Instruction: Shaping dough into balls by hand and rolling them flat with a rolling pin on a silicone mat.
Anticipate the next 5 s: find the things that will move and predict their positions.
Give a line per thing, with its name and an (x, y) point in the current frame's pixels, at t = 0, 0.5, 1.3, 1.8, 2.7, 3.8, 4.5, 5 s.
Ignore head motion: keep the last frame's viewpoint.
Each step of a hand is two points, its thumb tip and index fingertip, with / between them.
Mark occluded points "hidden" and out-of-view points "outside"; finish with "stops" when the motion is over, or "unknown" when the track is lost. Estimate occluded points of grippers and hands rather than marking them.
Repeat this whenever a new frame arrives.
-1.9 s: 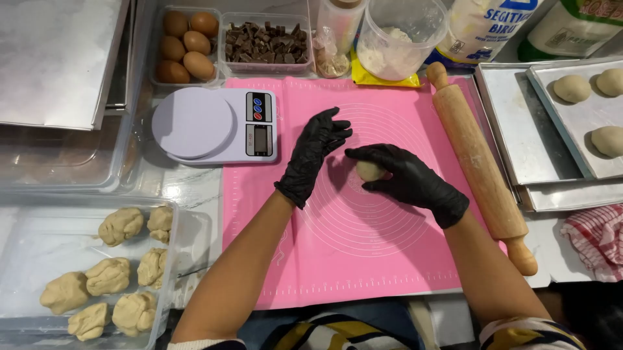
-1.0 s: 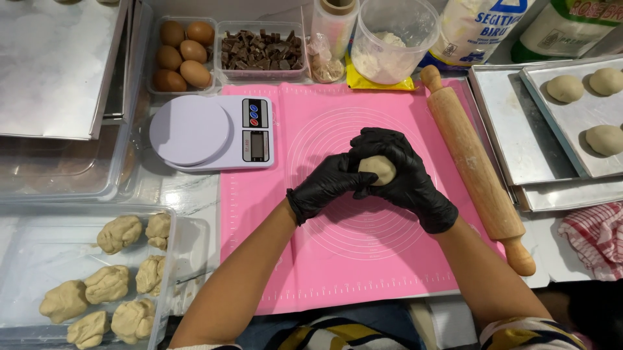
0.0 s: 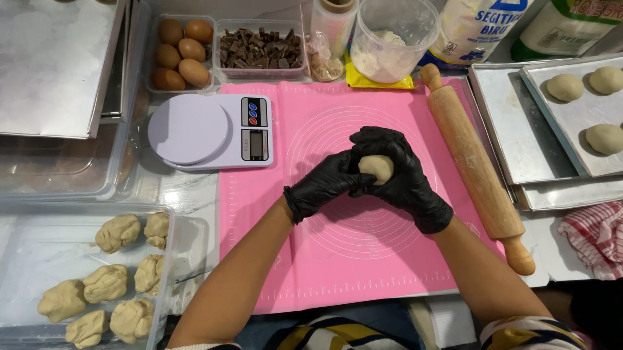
smooth round dough ball: (376, 169) (376, 174) (370, 173) (363, 166) (321, 79) (83, 12) (90, 22) (90, 22)
lumpy dough piece: (62, 300) (62, 300) (62, 300) (62, 300) (62, 300) (62, 300) (62, 300) (76, 302)
left hand: (370, 178)/(372, 163) (376, 189)/(380, 152) (380, 173)/(385, 155) (380, 170)/(378, 149) (354, 97)/(319, 53) outside (107, 240)/(110, 215) (83, 280)/(55, 290)
right hand: (345, 187)/(356, 140) (346, 194)/(352, 156) (356, 214)/(356, 134) (342, 191)/(357, 141) (364, 164)/(357, 145) (364, 167)/(356, 147) (361, 169)/(356, 148) (367, 171)/(360, 149)

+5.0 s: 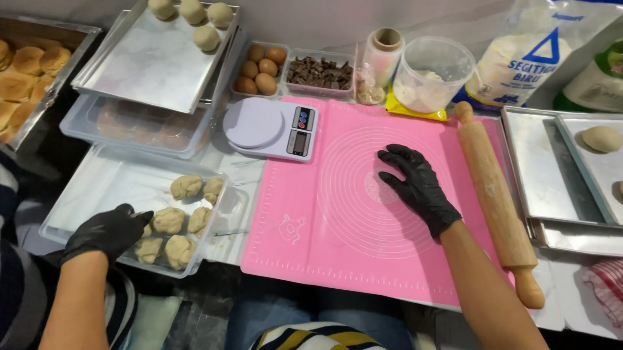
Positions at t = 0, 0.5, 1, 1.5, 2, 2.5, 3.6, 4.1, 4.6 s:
lumpy dough piece: (142, 227) (111, 196) (370, 165) (384, 167) (384, 183) (413, 173) (425, 159) (423, 169) (420, 161)
left hand: (152, 210)/(131, 215) (111, 191)/(104, 187) (386, 174)/(383, 150) (393, 182)/(384, 160) (352, 160)/(350, 135) (352, 159)/(359, 148) (376, 155)/(371, 154) stops
right hand: (384, 174)/(381, 155) (382, 174)/(381, 154) (383, 171)/(384, 154) (372, 169)/(377, 146) (368, 191)/(365, 166) (418, 142)/(399, 155) (433, 136)/(409, 135) (428, 139)/(413, 170) (427, 141)/(405, 139)

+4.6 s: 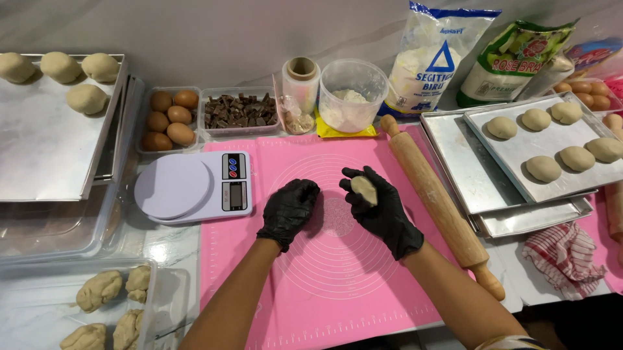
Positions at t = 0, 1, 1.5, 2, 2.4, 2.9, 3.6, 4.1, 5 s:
lumpy dough piece: (364, 190) (370, 189) (380, 187) (375, 188) (365, 190) (325, 198) (339, 209) (322, 207) (307, 207)
left hand: (317, 193)/(313, 188) (316, 198)/(315, 189) (318, 195)/(314, 190) (317, 197)/(313, 190) (315, 197)/(315, 185) (331, 184)/(341, 185) (347, 214)/(346, 183) (343, 202)/(337, 196) (317, 183)/(317, 177)
right hand: (365, 168)/(344, 170) (358, 183)/(354, 165) (392, 156)/(365, 174) (367, 178)/(356, 167) (382, 163)/(348, 161) (337, 196)/(334, 157) (353, 168)/(341, 165) (354, 166)/(337, 169) (353, 173)/(333, 179)

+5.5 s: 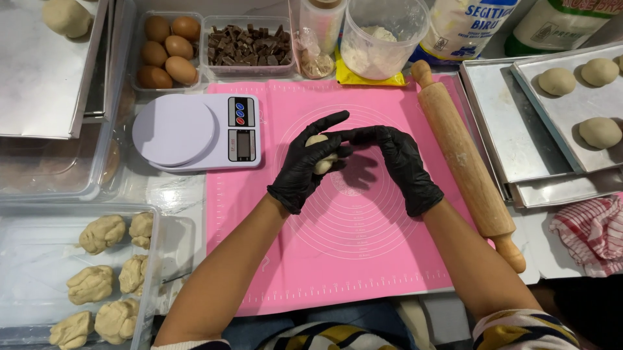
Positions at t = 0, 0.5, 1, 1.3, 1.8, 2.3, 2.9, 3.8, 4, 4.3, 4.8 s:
lumpy dough piece: (320, 154) (330, 150) (332, 161) (328, 165) (335, 150) (328, 166) (358, 164) (349, 169) (352, 170) (357, 172) (367, 175)
left hand: (342, 136)/(344, 116) (322, 126)/(342, 127) (356, 143)/(361, 135) (337, 136)/(345, 152) (336, 126)/(345, 119) (340, 132)/(349, 165) (370, 172)/(372, 147) (310, 127)/(301, 99) (292, 123)/(286, 96) (289, 121)/(286, 99) (293, 120)/(298, 103)
right hand: (364, 127)/(352, 129) (376, 128)/(354, 138) (370, 130)/(362, 137) (366, 126)/(354, 136) (366, 131)/(357, 136) (363, 131)/(350, 137) (376, 119)/(354, 124) (362, 122)/(338, 104) (307, 148)/(307, 108) (311, 165)/(307, 120) (347, 161)/(342, 150)

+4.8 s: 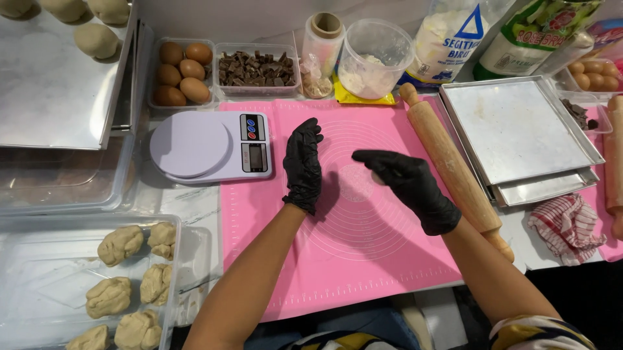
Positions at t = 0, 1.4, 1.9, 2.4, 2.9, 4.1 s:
lumpy dough piece: (380, 176) (360, 180) (349, 181) hidden hidden (346, 185)
left hand: (306, 132)/(309, 117) (311, 135)/(309, 126) (307, 134)/(308, 124) (288, 132)/(293, 119) (287, 134)/(292, 119) (281, 137)/(290, 120)
right hand: (361, 164)/(357, 155) (351, 189)/(343, 164) (346, 187)/(336, 170) (309, 176)/(311, 130) (325, 213)/(325, 158) (326, 206)/(317, 149)

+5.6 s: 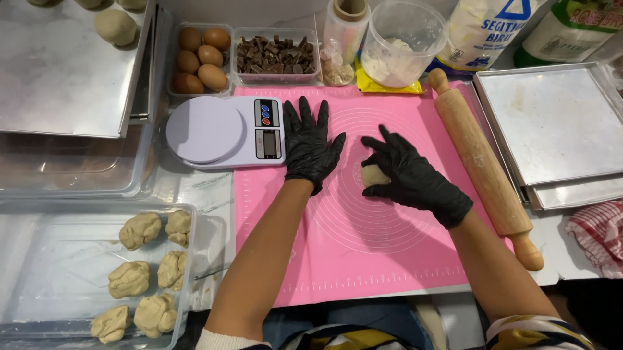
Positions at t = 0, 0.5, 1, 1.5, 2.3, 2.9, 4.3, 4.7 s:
right hand: (367, 195)/(369, 163) (377, 164)/(367, 132) (333, 159)/(326, 113) (349, 183)/(351, 133) (333, 152)/(334, 108) (331, 153)/(334, 108) (370, 169)/(358, 152) (361, 167)/(356, 142)

